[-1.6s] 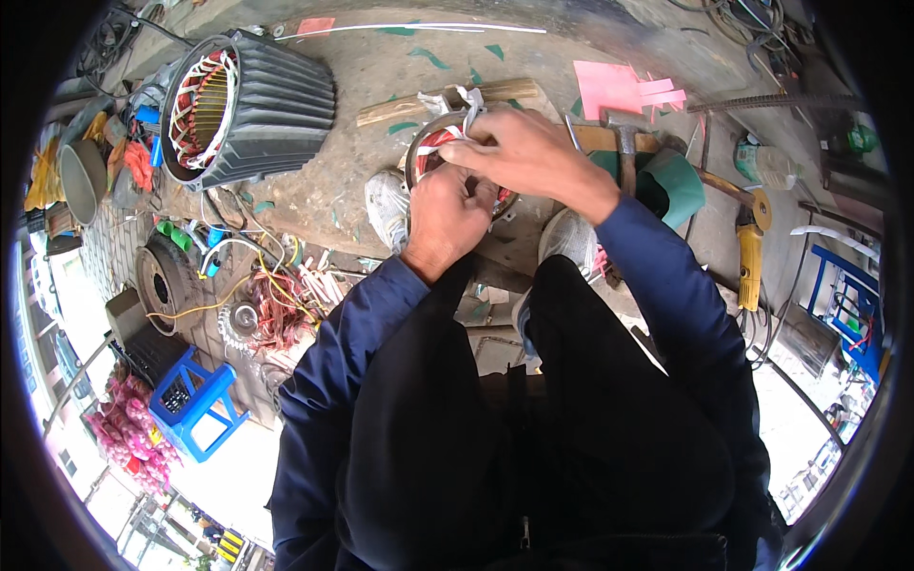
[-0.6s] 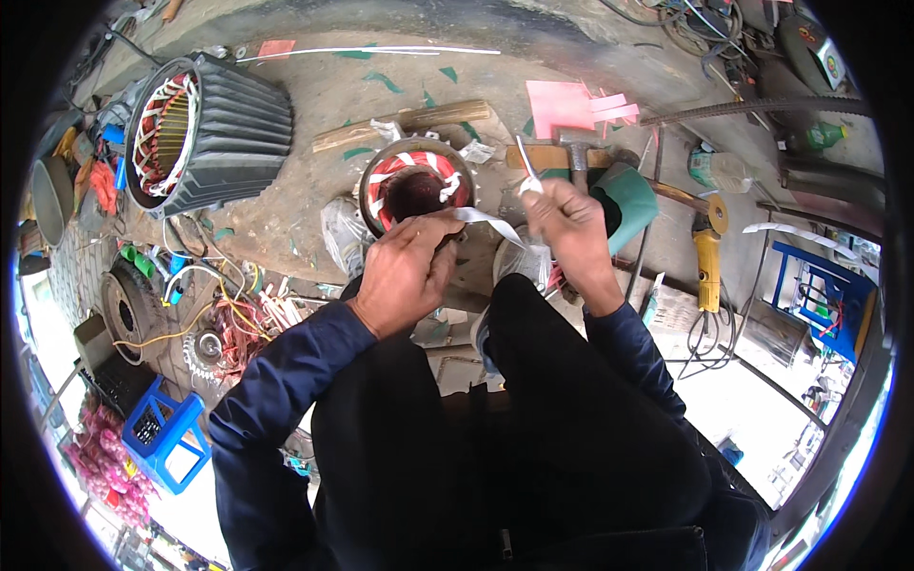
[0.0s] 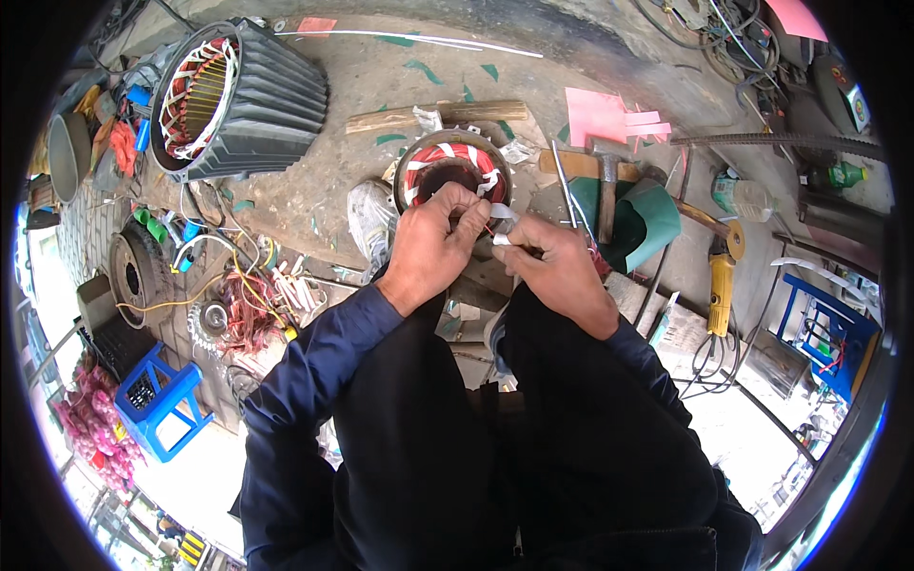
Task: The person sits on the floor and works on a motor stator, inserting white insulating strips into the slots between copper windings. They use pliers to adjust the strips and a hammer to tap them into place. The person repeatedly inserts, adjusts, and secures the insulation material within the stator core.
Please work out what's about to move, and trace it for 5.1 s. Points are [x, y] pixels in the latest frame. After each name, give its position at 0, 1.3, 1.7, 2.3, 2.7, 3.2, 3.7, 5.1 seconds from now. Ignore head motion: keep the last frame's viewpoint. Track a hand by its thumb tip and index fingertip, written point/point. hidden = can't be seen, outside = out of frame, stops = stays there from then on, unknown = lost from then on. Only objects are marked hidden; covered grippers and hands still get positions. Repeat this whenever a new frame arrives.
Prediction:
white cloth binding tape: [501, 223] [519, 227] [541, 219] [535, 218] [535, 220] [541, 217] [532, 209] [445, 165]
left hand: [486, 205]/[472, 215] [487, 203]/[469, 218] [496, 253]/[487, 224] [501, 283]/[488, 237] [509, 283]/[501, 233] [515, 280]/[506, 228] [512, 285]/[508, 232] [497, 287]/[496, 240]
right hand: [501, 250]/[513, 250] [539, 235]/[550, 230] [581, 176]/[595, 180] [531, 141]/[544, 147] [539, 154]/[552, 157] [547, 167]/[564, 170] [536, 188]/[541, 169] [445, 167]/[455, 169]

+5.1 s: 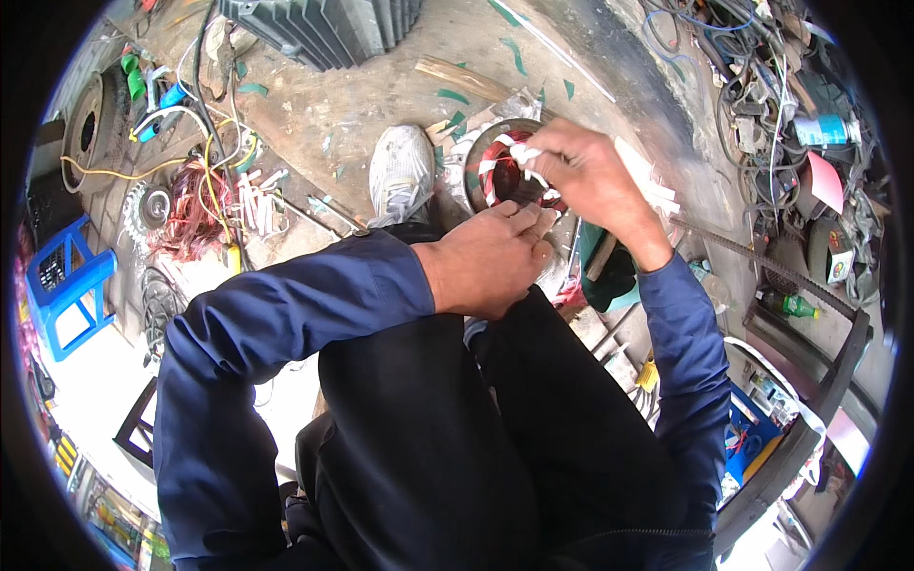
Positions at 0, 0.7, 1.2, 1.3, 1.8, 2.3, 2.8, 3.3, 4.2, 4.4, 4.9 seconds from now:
white cloth binding tape: [526, 154] [600, 174] [578, 143] [574, 137] [580, 142] [558, 120] [537, 111] [533, 113] [556, 122] [605, 132] [622, 196]
left hand: [517, 286]/[534, 243] [550, 209]/[529, 193] [546, 189]/[519, 170] [541, 186]/[513, 172] [536, 193]/[515, 186] [554, 166]/[546, 175] [534, 114]/[517, 164] [539, 111]/[510, 156] [568, 132]/[533, 169] [619, 150]/[578, 165] [626, 160]/[601, 166]
right hand: [532, 157]/[534, 163] [609, 154]/[596, 165] [599, 143]/[589, 159] [595, 140]/[584, 155] [597, 142]/[583, 158] [577, 134]/[565, 144] [646, 141]/[642, 129] [553, 203]/[548, 195] [571, 178]/[565, 189] [574, 187]/[566, 194] [574, 196]/[566, 199]

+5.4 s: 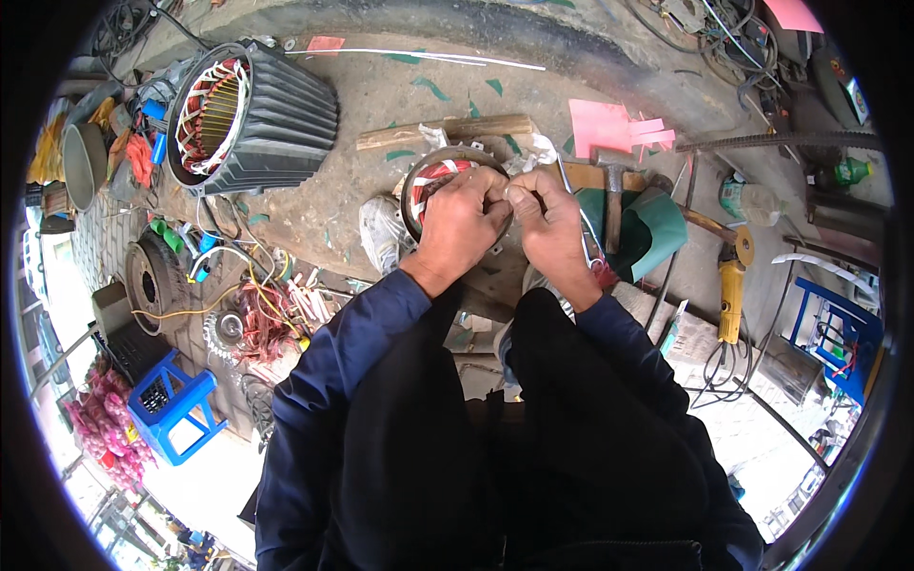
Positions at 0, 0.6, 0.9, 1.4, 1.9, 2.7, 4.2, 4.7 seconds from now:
white cloth binding tape: [531, 157] [507, 193] [539, 182] hidden hidden hidden [514, 183] [524, 192]
left hand: [501, 201]/[499, 188] [497, 198]/[500, 196] [511, 203]/[516, 188] [529, 183]/[521, 172] [533, 173]/[513, 161] [535, 200]/[526, 181] [508, 198]/[511, 197] [481, 212]/[484, 212]
right hand: [514, 189]/[514, 194] [542, 163]/[529, 155] [582, 152]/[579, 133] [548, 175]/[537, 156] [554, 161]/[551, 158] [553, 155]/[545, 157] [526, 182]/[524, 177] [551, 203]/[552, 201]

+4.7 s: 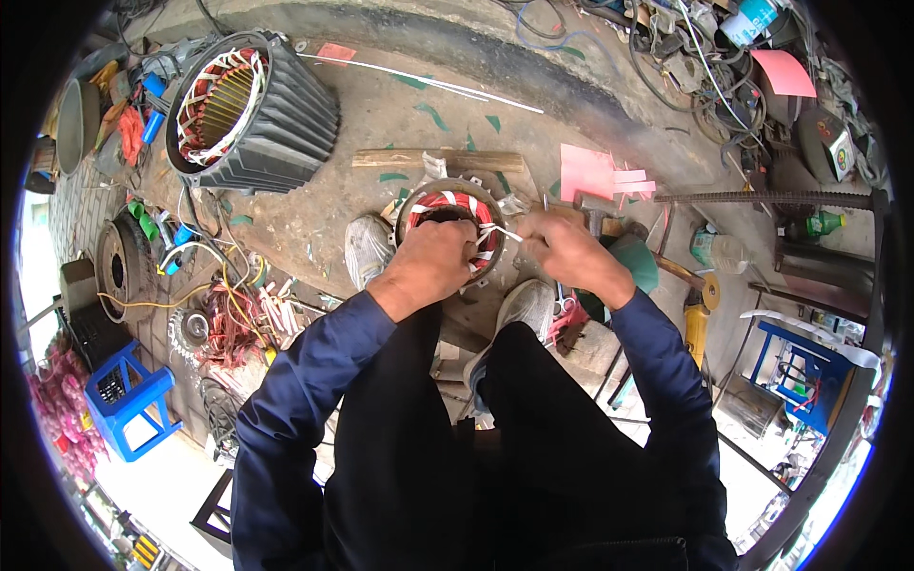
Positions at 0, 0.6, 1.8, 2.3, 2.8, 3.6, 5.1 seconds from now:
white cloth binding tape: [507, 233] [547, 234] [501, 213] [457, 176] [465, 194] [479, 206] [480, 208]
left hand: [464, 248]/[466, 248] [482, 233]/[483, 243] [484, 238]/[493, 222] [482, 216]/[489, 211] [486, 216]/[489, 217] [480, 231]/[476, 223] [478, 221]/[469, 213]
right hand: [531, 246]/[532, 244] [556, 198]/[548, 224] [517, 235]/[517, 240] [502, 177]/[501, 181] [502, 222]/[504, 225] [625, 193]/[624, 198] [493, 220]/[485, 212]

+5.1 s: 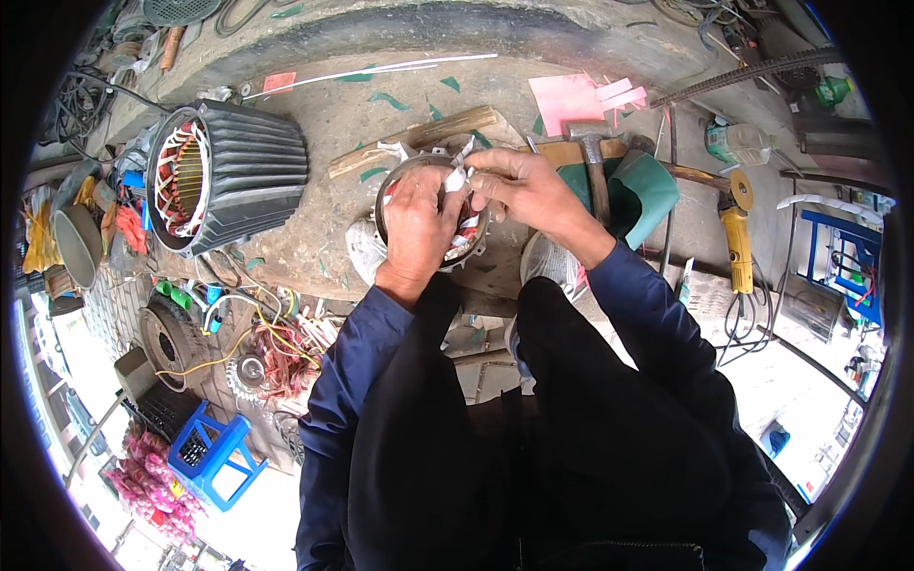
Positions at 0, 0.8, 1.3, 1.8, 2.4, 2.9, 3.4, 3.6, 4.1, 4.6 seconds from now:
white cloth binding tape: [458, 171] [419, 158] [447, 166] [417, 159] [475, 158] [462, 169] [456, 166] stops
long steel scissors: [534, 148] [534, 148] [534, 148] [534, 148] [534, 148] [534, 148] [569, 196] [573, 207] [629, 171] [640, 210]
left hand: [461, 185]/[448, 180] [412, 168]/[435, 180] [439, 170]/[445, 202] [424, 166]/[444, 180] [458, 195]/[459, 179] [467, 186]/[447, 190] [457, 187]/[450, 183] [455, 187]/[450, 184] [448, 181]/[431, 195] [450, 179]/[436, 192]
right hand: [475, 179]/[467, 174] [473, 181]/[471, 192] [478, 185]/[483, 180] [504, 174]/[504, 169] [460, 180]/[469, 178] [585, 214]/[585, 209] [579, 243]/[589, 233] [587, 263]/[592, 259] [582, 269]/[589, 231] [575, 285]/[602, 239]

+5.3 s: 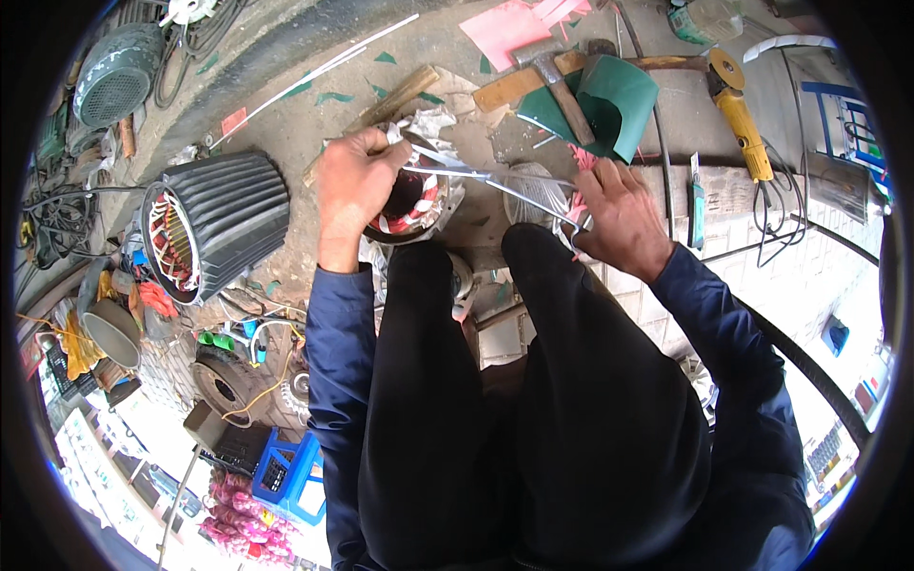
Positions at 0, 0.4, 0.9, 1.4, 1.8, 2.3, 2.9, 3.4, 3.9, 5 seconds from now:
white cloth binding tape: [397, 136] [403, 129] [405, 128] [404, 128] [404, 127] [397, 127] [395, 128] [386, 106] [375, 79] [470, 133]
long steel scissors: [483, 177] [477, 169] [472, 168] [470, 164] [473, 166] [472, 164] [471, 165] [502, 147] [533, 141] [513, 129]
left hand: [402, 149]/[392, 158] [406, 141]/[389, 153] [406, 141]/[390, 151] [407, 141]/[391, 151] [405, 137]/[386, 159] [402, 139]/[391, 160] [403, 136]/[392, 158] [292, 22]/[305, 45] [369, 71]/[385, 84] [462, 141]/[487, 158]
right hand: [582, 229]/[581, 184] [561, 213]/[558, 164] [553, 206]/[552, 165] [542, 208]/[546, 153] [539, 207]/[548, 154] [548, 210]/[558, 151] [544, 206]/[553, 156] [550, 218]/[573, 193] [562, 187]/[570, 160] [540, 163]/[525, 102]

